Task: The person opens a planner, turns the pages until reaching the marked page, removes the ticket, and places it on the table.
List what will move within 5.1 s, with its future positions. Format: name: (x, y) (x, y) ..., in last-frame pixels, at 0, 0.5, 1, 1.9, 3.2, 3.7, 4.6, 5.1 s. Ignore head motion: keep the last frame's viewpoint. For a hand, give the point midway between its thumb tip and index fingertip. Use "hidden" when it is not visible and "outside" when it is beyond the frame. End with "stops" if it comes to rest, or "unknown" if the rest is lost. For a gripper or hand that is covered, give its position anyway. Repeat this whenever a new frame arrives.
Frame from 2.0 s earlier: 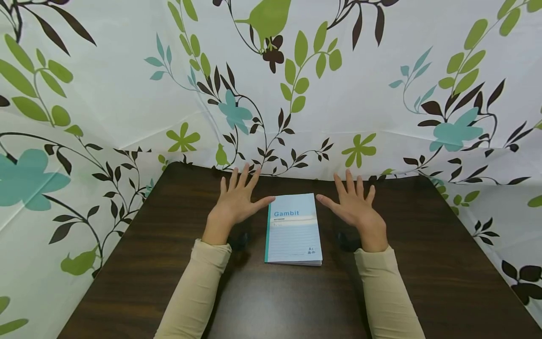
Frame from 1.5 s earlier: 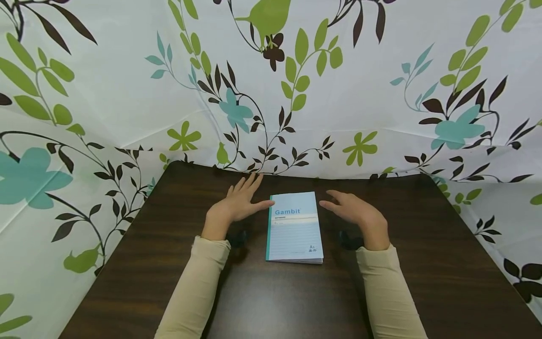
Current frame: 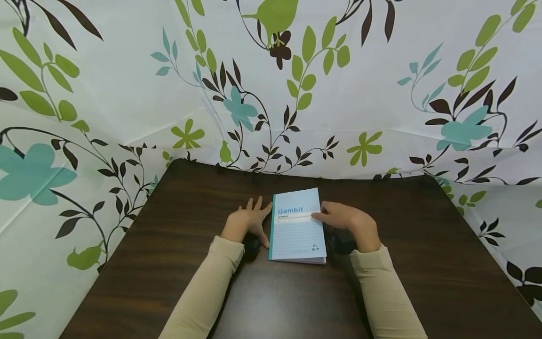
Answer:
light blue notebook planner: (297, 226) (296, 225) (293, 227) (276, 222) (271, 226) stops
right hand: (317, 221) (306, 209) (286, 191) (247, 231) (270, 222) (307, 213) (309, 220) (313, 221)

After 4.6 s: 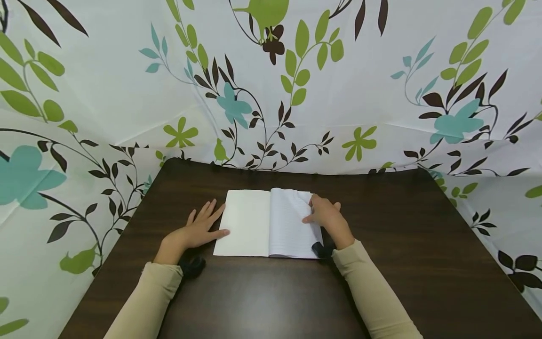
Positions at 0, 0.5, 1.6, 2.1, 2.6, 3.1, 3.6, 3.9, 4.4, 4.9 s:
right hand: (306, 216) (310, 218) (306, 196) (298, 189) (288, 185) (274, 185) (262, 184) (254, 184) (234, 191) (223, 206)

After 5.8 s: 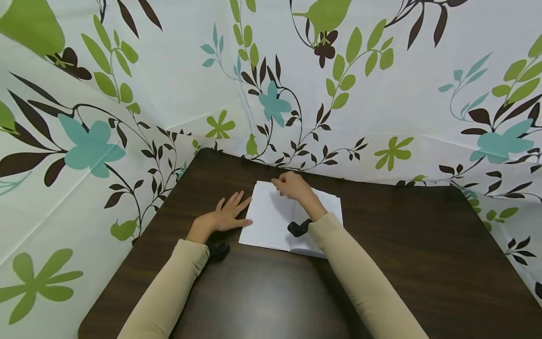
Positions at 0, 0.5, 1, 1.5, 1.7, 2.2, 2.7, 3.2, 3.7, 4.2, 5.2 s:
right hand: (274, 188) (321, 188) (324, 208) (325, 211) (325, 212) (326, 214) (329, 214) (332, 205) (334, 198) (330, 191) (310, 182)

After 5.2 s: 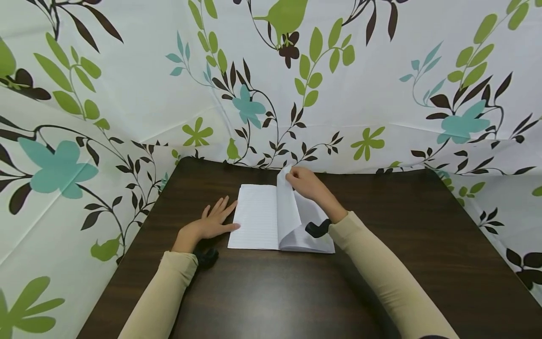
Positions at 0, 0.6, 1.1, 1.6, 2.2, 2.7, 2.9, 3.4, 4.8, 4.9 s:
right hand: (290, 180) (273, 183) (261, 185) (247, 191) (240, 202) (245, 199) (258, 194) (298, 190) (308, 202) (309, 202)

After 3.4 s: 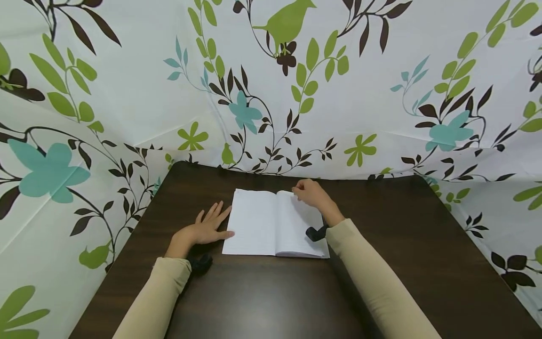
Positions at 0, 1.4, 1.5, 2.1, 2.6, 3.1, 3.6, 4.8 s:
right hand: (293, 195) (303, 207) (304, 206) (304, 209) (312, 205) (313, 206) (312, 196) (296, 186)

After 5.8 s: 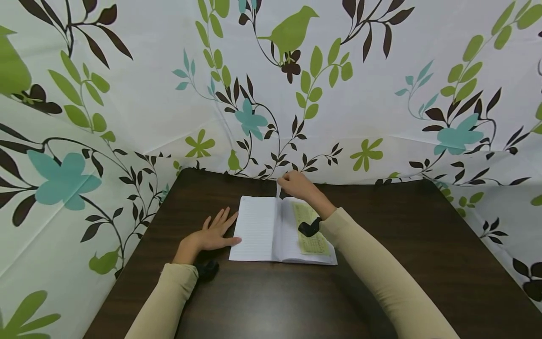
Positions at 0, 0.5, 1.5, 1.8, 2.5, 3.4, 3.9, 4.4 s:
right hand: (284, 184) (275, 182) (251, 192) (244, 197) (243, 209) (251, 202) (295, 200) (319, 214)

